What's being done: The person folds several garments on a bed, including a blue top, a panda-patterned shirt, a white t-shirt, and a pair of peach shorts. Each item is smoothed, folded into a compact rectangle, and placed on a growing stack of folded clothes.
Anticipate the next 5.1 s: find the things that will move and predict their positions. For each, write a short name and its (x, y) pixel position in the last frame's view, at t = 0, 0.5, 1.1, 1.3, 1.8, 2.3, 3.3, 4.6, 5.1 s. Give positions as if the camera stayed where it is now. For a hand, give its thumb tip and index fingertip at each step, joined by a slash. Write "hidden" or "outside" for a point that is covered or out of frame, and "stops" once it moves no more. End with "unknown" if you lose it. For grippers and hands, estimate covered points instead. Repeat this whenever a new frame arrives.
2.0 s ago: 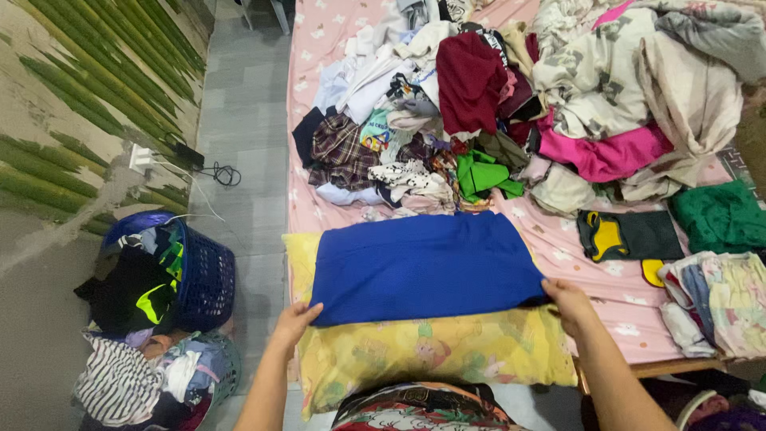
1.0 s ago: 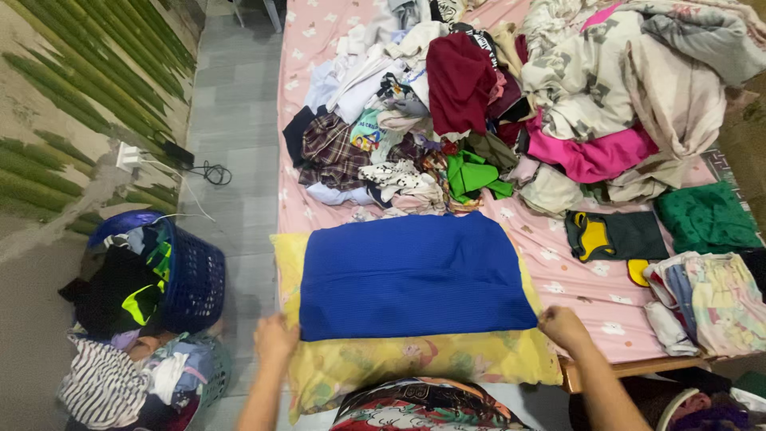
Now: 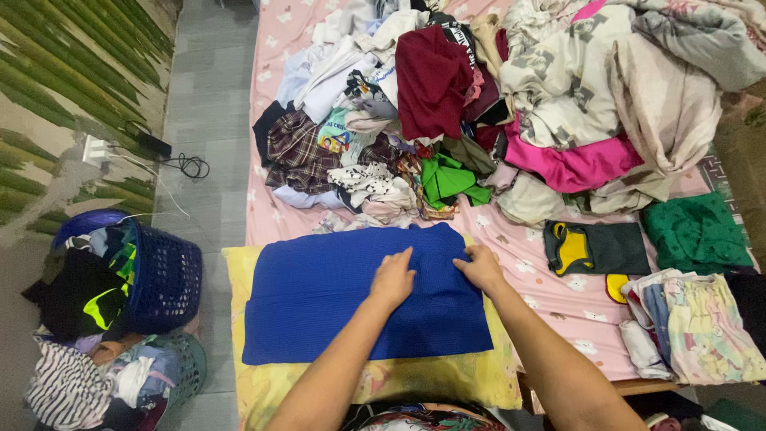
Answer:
blue top with black collar: (363, 293) (365, 295) (360, 297) (360, 298) (357, 299) (367, 299) (380, 300) (369, 323) (369, 322)
left hand: (413, 273)/(409, 247) (410, 308)/(419, 305) (420, 309)/(420, 300) (407, 314)/(407, 307) (421, 321)/(420, 292) (319, 303)/(298, 279) (292, 260)/(302, 245) (444, 327)/(438, 298) (416, 309)/(413, 300)
right hand: (456, 261)/(466, 255) (484, 317)/(478, 312) (457, 324)/(456, 314) (472, 323)/(468, 313) (426, 321)/(432, 290) (480, 278)/(492, 262) (474, 241)/(474, 231) (476, 338)/(474, 324) (474, 329)/(472, 301)

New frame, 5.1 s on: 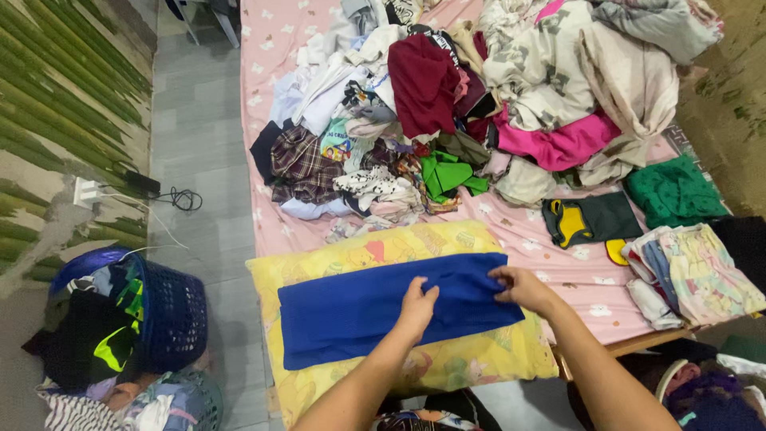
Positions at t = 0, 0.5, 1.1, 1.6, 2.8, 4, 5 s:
blue top with black collar: (395, 309) (393, 312) (392, 310) (395, 311) (395, 311) (355, 314) (348, 320)
left hand: (438, 290)/(432, 283) (438, 300)/(432, 286) (441, 303)/(436, 288) (437, 303)/(431, 289) (454, 337)/(442, 295) (281, 323)/(305, 319) (322, 320)/(277, 311)
right hand: (495, 301)/(488, 276) (488, 287)/(478, 265) (464, 305)/(454, 291) (501, 301)/(498, 276) (445, 303)/(448, 275) (315, 343)/(315, 309) (382, 308)/(399, 289)

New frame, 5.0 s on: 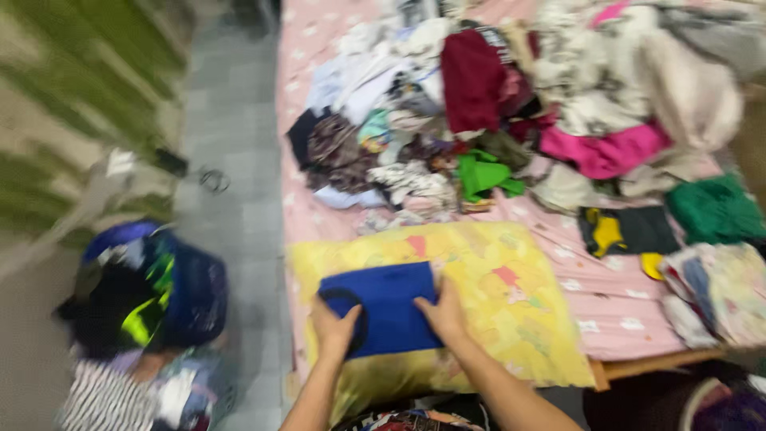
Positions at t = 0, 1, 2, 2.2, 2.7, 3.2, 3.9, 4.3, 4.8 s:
blue top with black collar: (383, 309) (623, 322) (665, 290) (668, 295) (672, 288) (617, 301) (593, 332) (590, 339) (600, 334)
left hand: (357, 307)/(314, 293) (633, 290)/(623, 278) (697, 290)/(707, 258) (699, 288)/(706, 254) (691, 282)/(688, 302) (618, 268)/(613, 269) (603, 329)/(604, 300) (593, 310)/(564, 297) (606, 301)/(583, 267)
right hand: (418, 301)/(436, 284) (716, 335)/(715, 326) (702, 284)/(723, 275) (734, 292)/outside (738, 295)/(743, 298) (711, 317)/(711, 305) (629, 337)/(636, 319) (638, 345)/(656, 332) (643, 337)/(664, 318)

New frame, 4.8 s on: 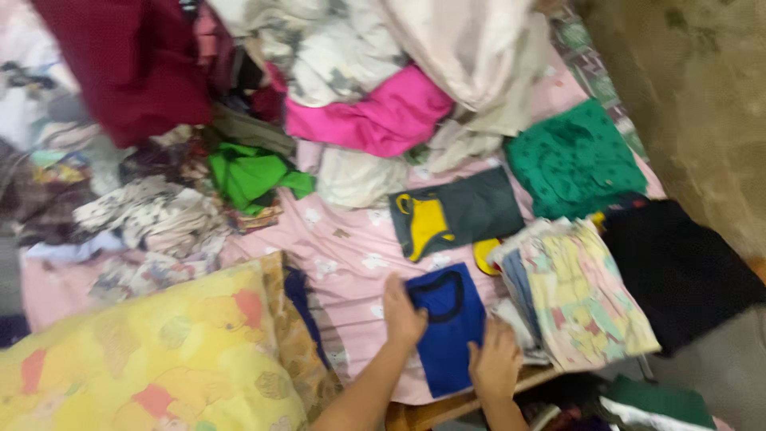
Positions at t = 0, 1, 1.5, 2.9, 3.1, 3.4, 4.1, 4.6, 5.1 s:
blue top with black collar: (448, 329) (465, 285) stops
white panda-patterned shirt: (134, 208) (126, 206) (79, 229) outside outside (96, 428) (139, 399) (119, 383) (112, 385)
left hand: (424, 309)/(396, 273) (102, 333)/(99, 317) (115, 319)/(99, 293) outside outside outside outside outside/(143, 418) (106, 419)/(123, 406)
right hand: (470, 343)/(494, 317) (172, 240)/(173, 221) (134, 212)/(135, 206) (26, 277)/(43, 251) outside outside (297, 300)/(306, 293) (283, 286)/(291, 280) (253, 283)/(254, 275)

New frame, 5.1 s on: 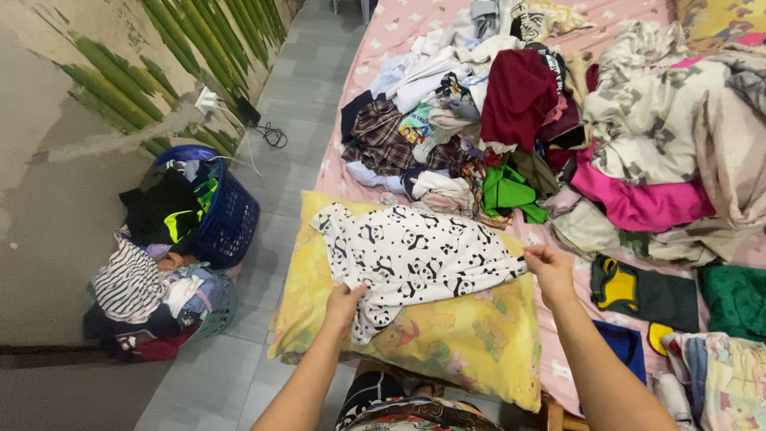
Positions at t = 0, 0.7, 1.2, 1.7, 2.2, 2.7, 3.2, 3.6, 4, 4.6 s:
white panda-patterned shirt: (413, 261) (416, 190) (430, 197) (433, 184) (446, 201) (460, 165) (437, 295) (439, 270) (445, 274) (465, 198)
left hand: (364, 284)/(364, 284) (284, 130)/(297, 121) (297, 151)/(308, 143) (268, 124)/(280, 114) (263, 135)/(273, 121) (268, 128)/(281, 109) (319, 335)/(330, 331) (350, 252)/(358, 258) (353, 261)/(353, 270) (343, 138)/(350, 139)
right hand: (525, 254)/(524, 249) (580, 175)/(579, 174) (613, 170)/(616, 165) (612, 169)/(623, 147) (656, 169)/(660, 169) (702, 174)/(706, 177) (557, 368)/(554, 366) (523, 296)/(515, 293) (526, 313)/(519, 308) (596, 194)/(591, 193)

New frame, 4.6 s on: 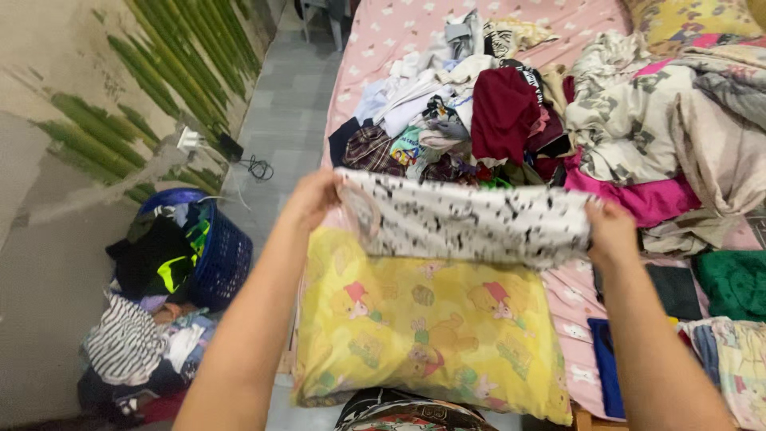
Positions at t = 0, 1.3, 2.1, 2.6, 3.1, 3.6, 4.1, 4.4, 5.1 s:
white panda-patterned shirt: (464, 221) (437, 292) (436, 294) (432, 291) (444, 293) (436, 294) stops
left hand: (339, 176)/(346, 177) (329, 325)/(321, 331) (377, 318)/(384, 304) (364, 336)/(357, 299) (366, 329)/(370, 313) (407, 299)/(412, 295) (401, 304)/(398, 295) (401, 299)/(404, 293) (361, 317)/(359, 295)
right hand: (586, 203)/(582, 202) (531, 341)/(534, 349) (460, 336)/(464, 324) (503, 334)/(524, 312) (423, 285)/(422, 278) (532, 325)/(531, 320) (539, 320)/(540, 320) (531, 316)/(530, 311) (510, 326)/(520, 313)

